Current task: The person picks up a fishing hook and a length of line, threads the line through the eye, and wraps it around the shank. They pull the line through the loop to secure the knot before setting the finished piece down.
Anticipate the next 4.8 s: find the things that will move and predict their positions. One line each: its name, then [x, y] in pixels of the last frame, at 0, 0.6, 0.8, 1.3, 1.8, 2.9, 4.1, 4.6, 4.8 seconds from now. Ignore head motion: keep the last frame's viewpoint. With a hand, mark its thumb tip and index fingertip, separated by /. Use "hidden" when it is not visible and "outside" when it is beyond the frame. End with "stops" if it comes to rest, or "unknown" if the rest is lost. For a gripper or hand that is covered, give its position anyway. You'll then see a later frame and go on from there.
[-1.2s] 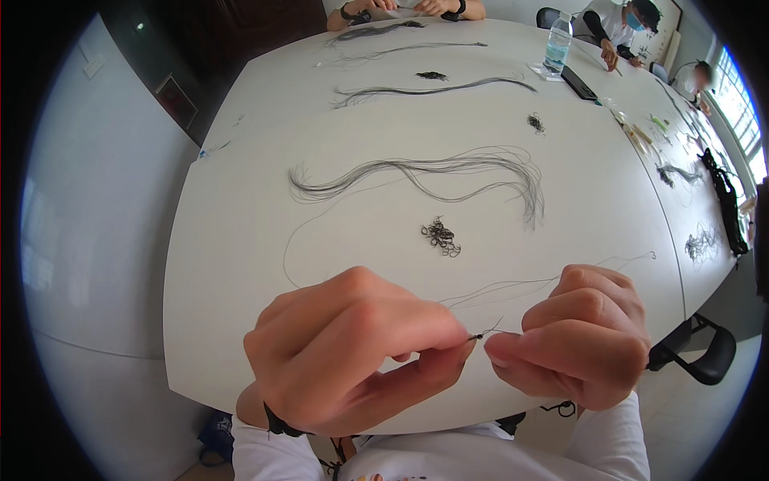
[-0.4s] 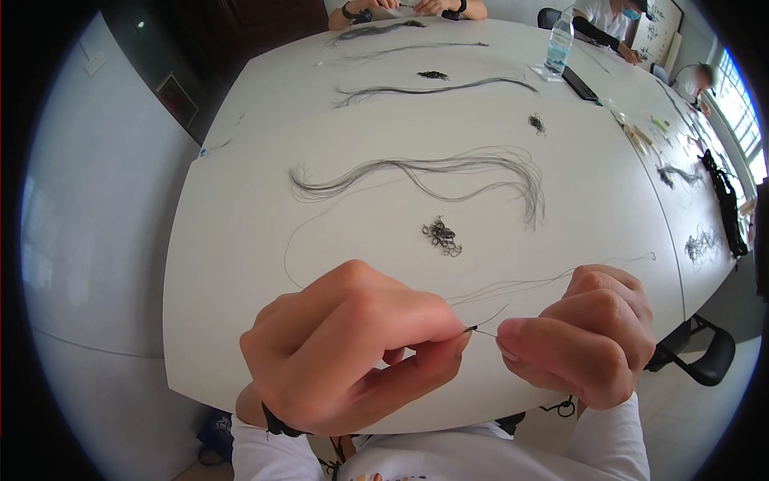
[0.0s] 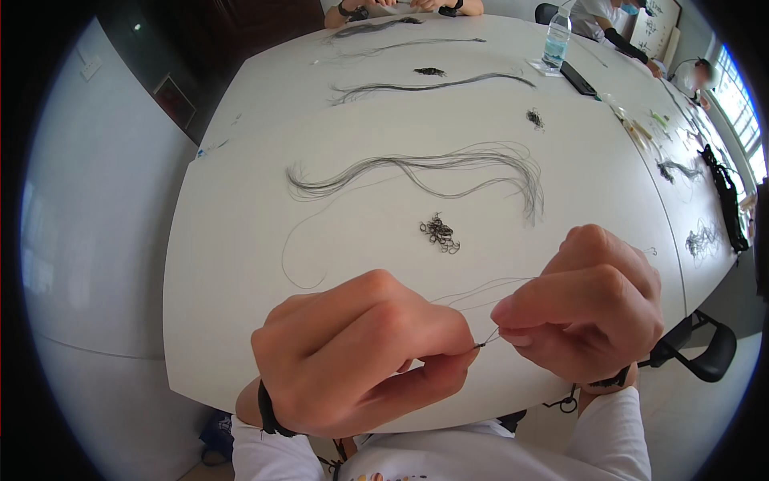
small dark fishing hook: [478, 345] [469, 358] [455, 333] [453, 311] [463, 314] [483, 370] [472, 339] [490, 367] [482, 362]
thin strand of fishing line: [493, 337] [478, 356] [463, 329] [462, 305] [471, 306] [478, 362] [475, 346] [483, 353] [480, 357]
left hand: [441, 333]/[440, 337] [443, 348]/[431, 347] [427, 323]/[422, 333] [435, 305]/[431, 318] [450, 309]/[442, 320] [445, 356]/[447, 357] [458, 335]/[442, 344] [451, 356]/[451, 359] [440, 350]/[448, 353]
right hand: [487, 313]/[514, 310] [470, 339]/[466, 343] [486, 335]/[473, 327] [482, 318]/[482, 319] [477, 318]/[491, 322] [475, 353]/[486, 337] [473, 366]/[492, 356] [480, 336]/[490, 322] [477, 344]/[484, 338]

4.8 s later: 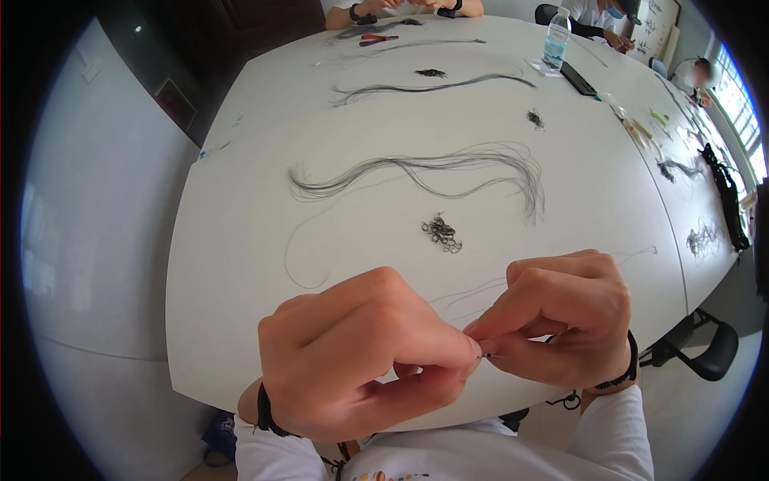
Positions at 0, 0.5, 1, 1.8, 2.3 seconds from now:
small dark fishing hook: [485, 356] [472, 327] [462, 301] [472, 344] [464, 313]
thin strand of fishing line: [483, 351] [474, 334] [466, 309] [477, 340] [465, 320]
left hand: [443, 345]/[452, 346] [439, 309]/[434, 318] [429, 302]/[438, 305] [447, 329]/[440, 338] [427, 308]/[437, 319]

